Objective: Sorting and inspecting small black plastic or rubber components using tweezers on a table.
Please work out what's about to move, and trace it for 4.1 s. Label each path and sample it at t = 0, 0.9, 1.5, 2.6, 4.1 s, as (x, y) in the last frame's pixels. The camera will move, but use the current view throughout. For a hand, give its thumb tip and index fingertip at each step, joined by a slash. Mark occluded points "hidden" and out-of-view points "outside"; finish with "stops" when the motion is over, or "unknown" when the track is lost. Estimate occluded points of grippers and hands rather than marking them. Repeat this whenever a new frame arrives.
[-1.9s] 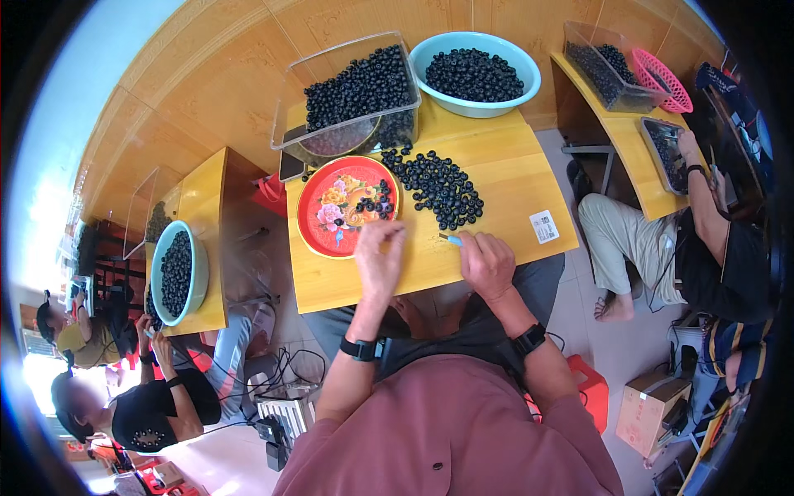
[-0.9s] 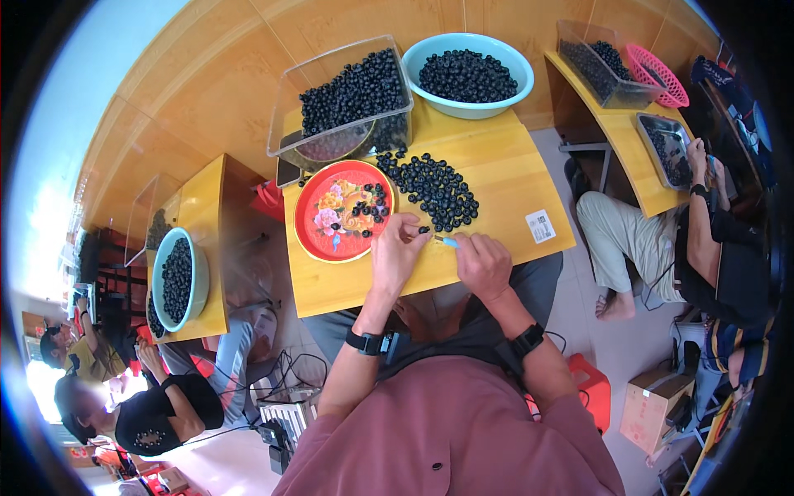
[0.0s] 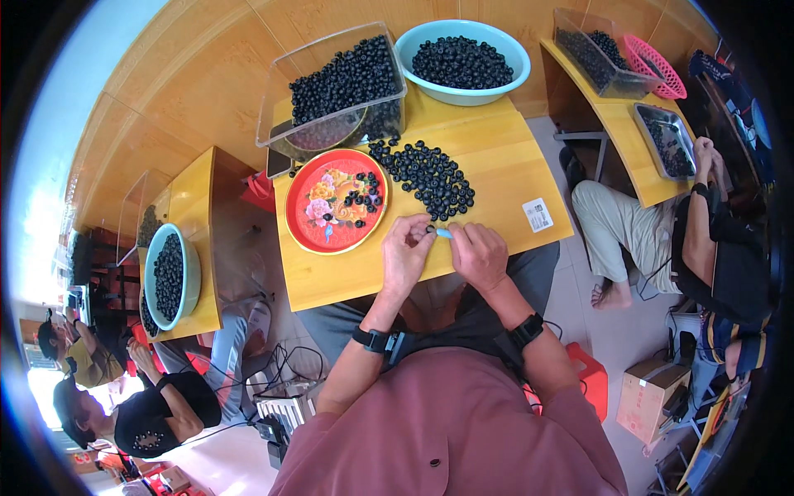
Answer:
left hand: (430, 234)/(425, 218) (428, 232)/(420, 221) (373, 206)/(371, 197) (426, 228)/(423, 219) (431, 233)/(421, 219)

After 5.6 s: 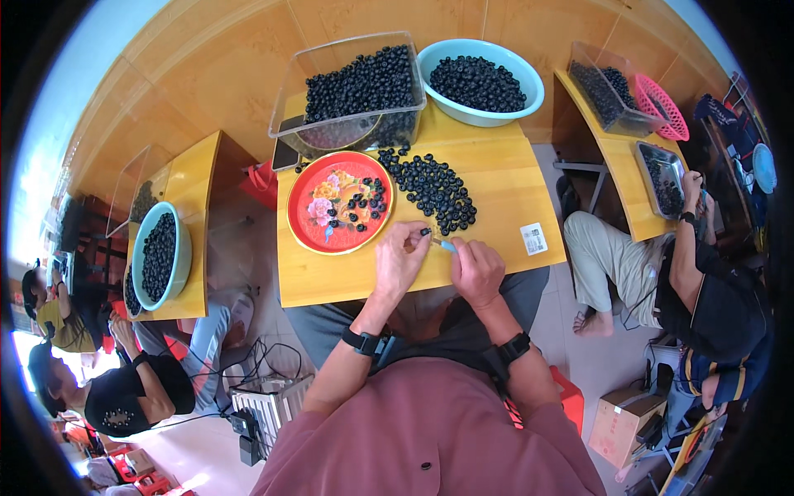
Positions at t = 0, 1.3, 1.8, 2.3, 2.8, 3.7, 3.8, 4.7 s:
small blue-handled tool: (447, 246) (444, 247) (446, 242) (447, 242) (466, 233) (460, 234) (459, 234) (450, 241)
left hand: (428, 236)/(421, 226) (433, 246)/(430, 230) (431, 245)/(423, 233) (426, 241)/(423, 233) (386, 218)/(385, 209) (433, 235)/(427, 226) stops
right hand: (457, 249)/(456, 241) (453, 250)/(454, 243) (455, 250)/(455, 240) (456, 246)/(456, 239) (471, 237)/(472, 229) (468, 240)/(468, 232) (468, 240)/(467, 232) (459, 246)/(459, 239)

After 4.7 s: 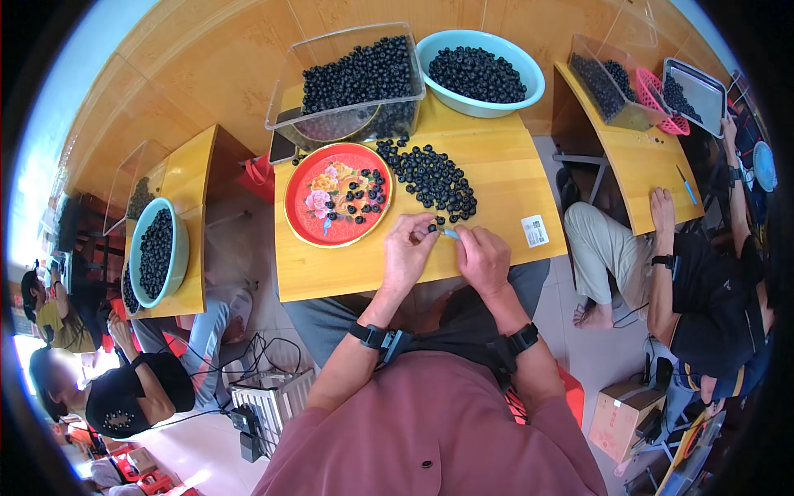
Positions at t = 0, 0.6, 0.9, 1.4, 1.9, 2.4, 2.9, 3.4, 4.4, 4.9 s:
small black oval piece: (440, 219) (440, 219) (440, 219) (440, 219) (440, 219) (438, 219) (428, 226) (432, 229) (433, 230) (412, 227)
left hand: (436, 232)/(432, 217) (437, 235)/(432, 218) (437, 234)/(427, 222) (434, 231)/(429, 222) (370, 200)/(366, 193) (438, 225)/(437, 213) (434, 232)/(428, 217) (435, 231)/(429, 223) (434, 235)/(430, 220) (416, 229)/(413, 219)

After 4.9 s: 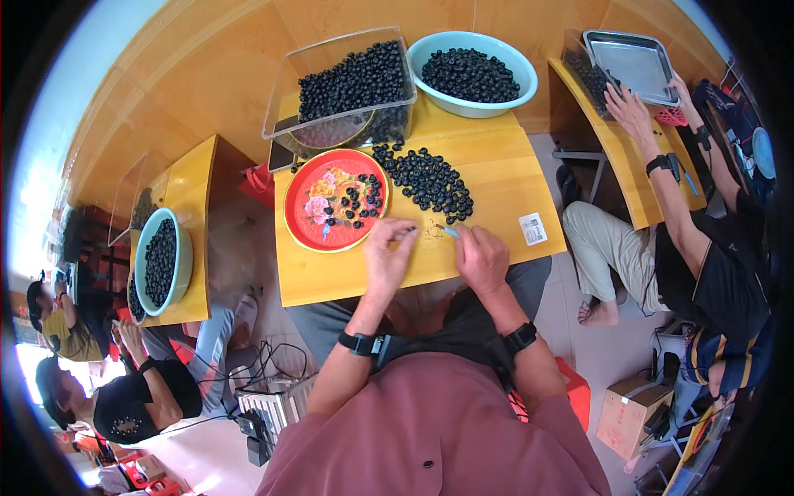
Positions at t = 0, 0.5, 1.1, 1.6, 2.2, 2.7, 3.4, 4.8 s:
small black oval piece: hidden hidden (426, 214) (423, 228) (431, 234) (428, 234) (430, 235) hidden
left hand: (414, 231)/(411, 222) (421, 215)/(421, 204) (425, 218)/(421, 207) (426, 233)/(423, 220) (433, 239)/(429, 222) (431, 238)/(422, 221) (433, 240)/(424, 225) (417, 206)/(413, 199)

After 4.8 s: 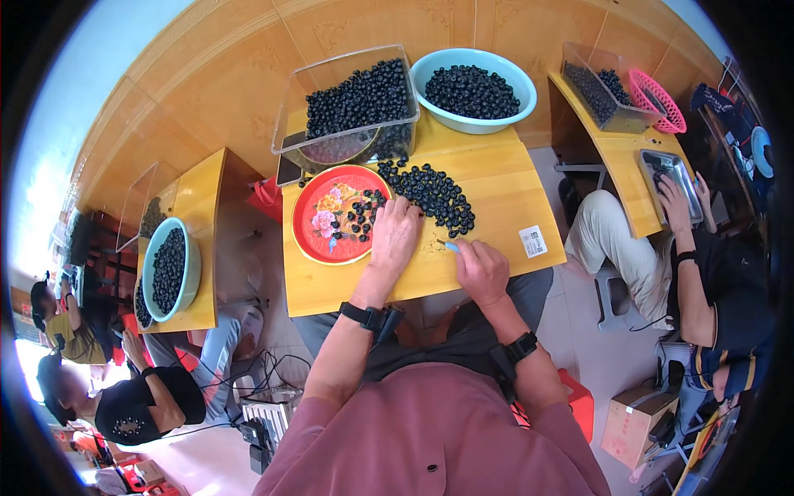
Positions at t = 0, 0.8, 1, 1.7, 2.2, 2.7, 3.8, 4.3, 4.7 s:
small black oval piece: hidden hidden hidden hidden hidden hidden (424, 227) (427, 240) (434, 247)
left hand: (420, 220)/(416, 213) (430, 248)/(426, 240) (432, 249)/(427, 241) (435, 253)/(429, 237) (433, 252)/(424, 236) (419, 249)/(417, 241) (429, 230)/(424, 217) (431, 245)/(425, 237) (436, 251)/(430, 239)

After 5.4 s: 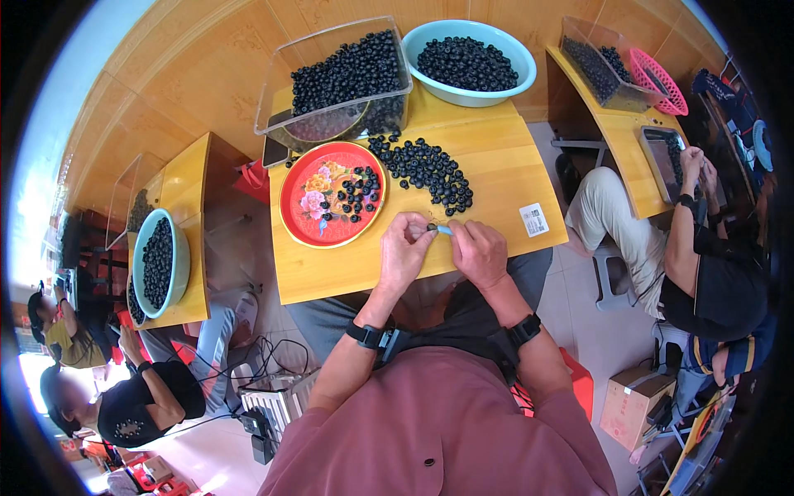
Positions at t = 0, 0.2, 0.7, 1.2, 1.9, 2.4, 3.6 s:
left hand: (432, 232)/(424, 221) (432, 232)/(422, 222) (431, 231)/(427, 223) (427, 228)/(424, 219) (431, 231)/(425, 217) (431, 231)/(423, 219) (417, 208)/(410, 198)

